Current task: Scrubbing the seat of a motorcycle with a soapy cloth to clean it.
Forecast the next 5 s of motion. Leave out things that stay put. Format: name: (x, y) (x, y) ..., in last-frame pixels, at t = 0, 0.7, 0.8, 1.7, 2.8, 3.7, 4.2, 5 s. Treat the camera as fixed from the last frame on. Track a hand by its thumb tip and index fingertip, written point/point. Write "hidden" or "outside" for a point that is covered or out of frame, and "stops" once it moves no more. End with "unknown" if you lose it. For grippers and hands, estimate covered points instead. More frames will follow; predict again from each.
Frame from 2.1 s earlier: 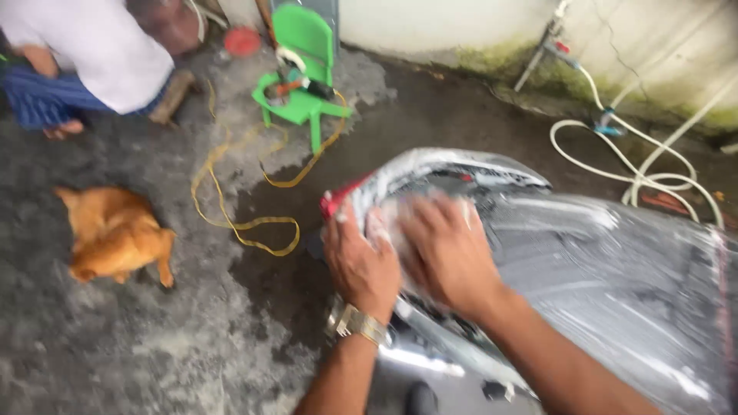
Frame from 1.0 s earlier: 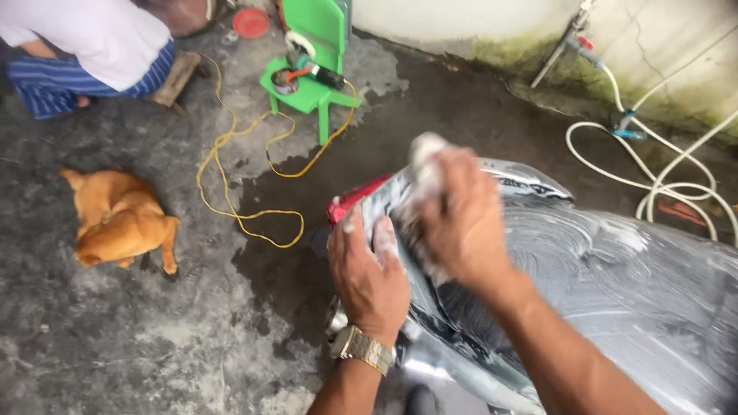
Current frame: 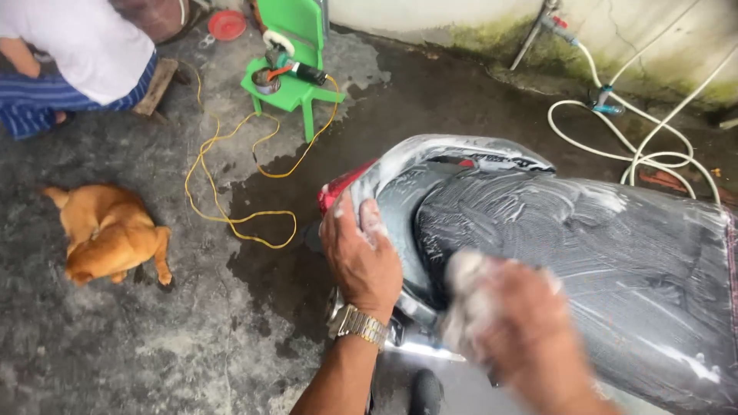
soapy beige cloth: (475, 302) (466, 350) (467, 345) (413, 142) (367, 157) (450, 137) (487, 144) (515, 227)
left hand: (368, 206)/(348, 191) (378, 210)/(348, 187) (377, 203)/(346, 179) (268, 166)/(287, 161) (299, 184)/(336, 180) (410, 111)/(434, 122) (465, 121)/(472, 140) (507, 163)/(535, 172)
right hand: (468, 272)/(462, 295) (449, 365)/(480, 331) (459, 359)/(484, 321) (430, 110)/(451, 118) (357, 151)/(406, 144) (458, 124)/(455, 164) (482, 130)/(479, 160) (554, 223)/(564, 280)

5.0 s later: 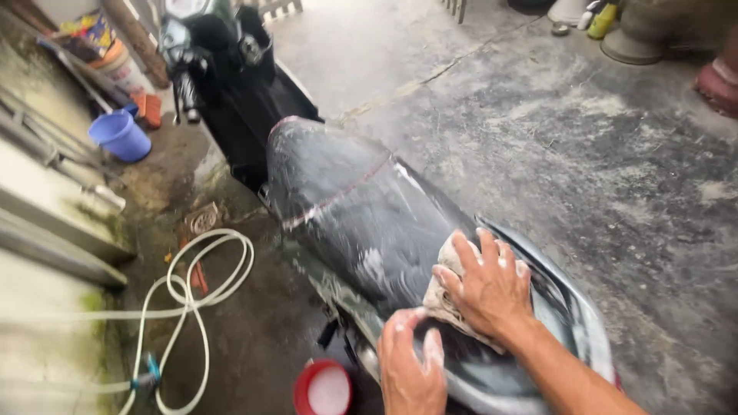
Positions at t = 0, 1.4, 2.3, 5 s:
soapy beige cloth: (458, 288) (476, 315) (503, 298) (320, 236)
left hand: (432, 336)/(422, 312) (343, 266)/(372, 198) (371, 266)/(395, 189) unknown
right hand: (438, 271)/(455, 240) (486, 297)/(539, 324) (491, 272)/(539, 288) (331, 222)/(336, 254)

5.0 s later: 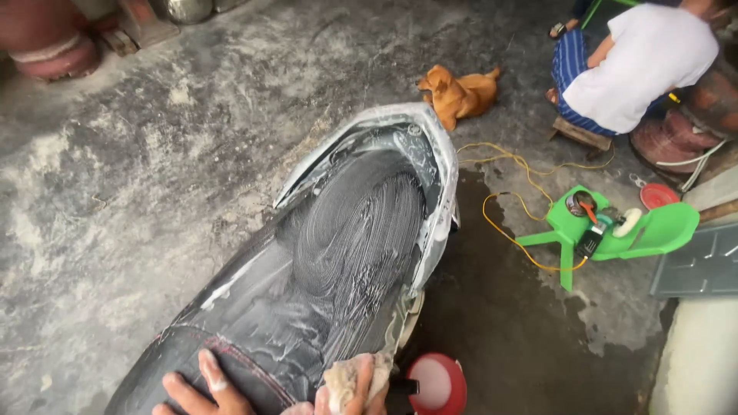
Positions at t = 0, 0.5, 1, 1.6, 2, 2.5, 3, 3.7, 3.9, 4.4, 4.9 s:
soapy beige cloth: (355, 383) (386, 314) (421, 235) (434, 137) (296, 165) (442, 218) (437, 217) (447, 190) (444, 201) (360, 125) (387, 113)
right hand: (330, 375)/(374, 347) (379, 315)/(389, 292) (401, 244)/(417, 217) (422, 159)/(418, 121) (289, 177)/(285, 168) (430, 218)/(447, 180) (431, 205)/(461, 173) (428, 178)/(460, 142) (437, 196)/(466, 162) (350, 137)/(338, 119) (384, 131)/(370, 106)

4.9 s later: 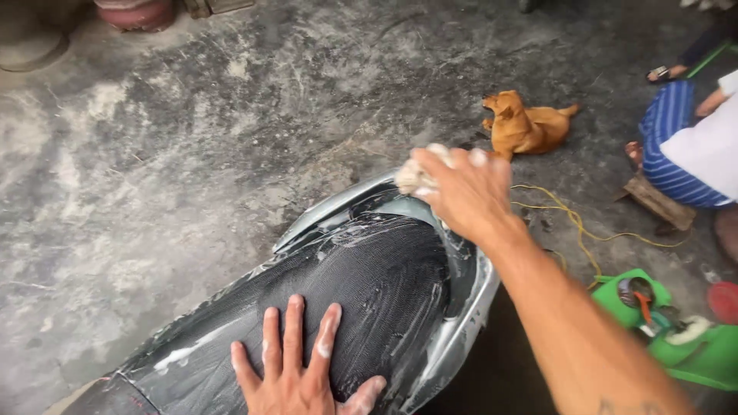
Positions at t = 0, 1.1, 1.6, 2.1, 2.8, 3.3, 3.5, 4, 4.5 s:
soapy beige cloth: (429, 175) (413, 256) (411, 275) (404, 221) (422, 266) outside (396, 306) (382, 324) (326, 336)
left hand: (386, 375)/(333, 306) (380, 372)/(334, 304) (358, 358)/(334, 304) (355, 353)/(331, 304) (343, 352)/(318, 311) outside/(223, 397) outside/(227, 395) outside/(221, 395) outside/(215, 396)
right hand: (419, 196)/(411, 161) (378, 273)/(398, 228) (371, 288)/(402, 237) (365, 245)/(376, 208) (386, 280)/(414, 238) outside/(321, 388) (353, 325)/(384, 279) (337, 342)/(376, 302) (296, 356)/(313, 303)

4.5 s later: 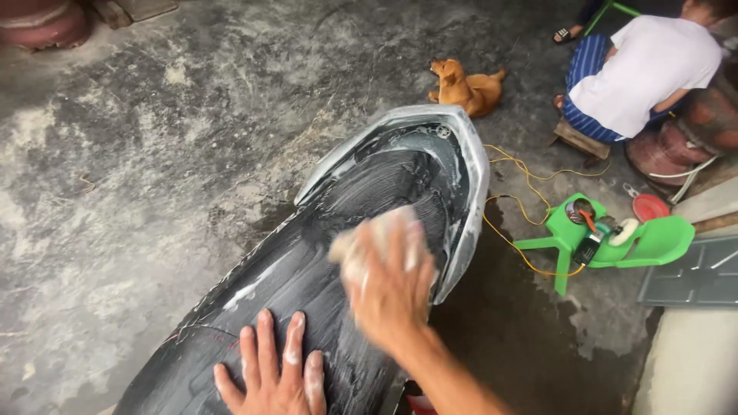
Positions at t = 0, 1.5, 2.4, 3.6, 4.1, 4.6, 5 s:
soapy beige cloth: (377, 248) (417, 176) (371, 225) (291, 239) (267, 235) outside (127, 408)
left hand: (317, 353)/(298, 314) (310, 350)/(300, 321) (302, 355)/(283, 324) (282, 244)/(283, 224) (255, 240)/(267, 229) outside/(118, 394) outside/(151, 370)
right hand: (355, 270)/(361, 224) (410, 173)/(402, 177) (333, 245)/(351, 204) (365, 276)/(362, 239) (371, 274)/(364, 237) (370, 272)/(364, 235) (374, 268)/(370, 233)

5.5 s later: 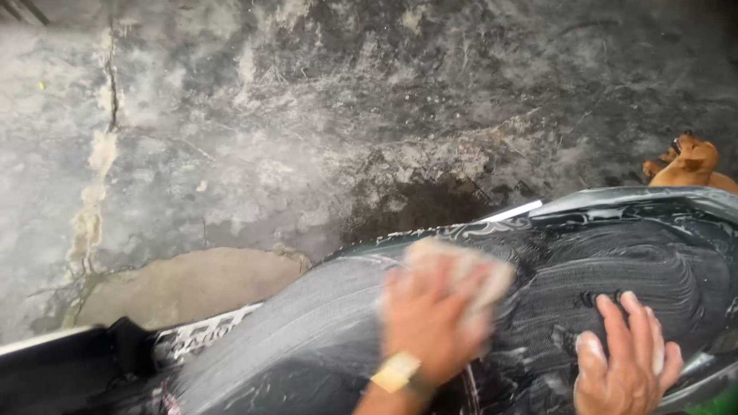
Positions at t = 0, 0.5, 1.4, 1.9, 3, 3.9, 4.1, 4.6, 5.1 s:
soapy beige cloth: (452, 282) (499, 244) outside outside outside outside outside outside (550, 347)
left hand: (466, 308)/(471, 271) (507, 252)/(498, 245) outside/(255, 388) outside/(383, 400) outside outside/(138, 414) outside/(219, 403) outside (620, 390)/(602, 336)
right hand: (584, 342)/(598, 306) (574, 337)/(593, 301) (575, 334)/(596, 300) (574, 333)/(594, 300) (572, 327)/(591, 294) (592, 280)/(600, 254) (593, 316)/(600, 284) (576, 326)/(589, 296) (612, 352)/(612, 296)

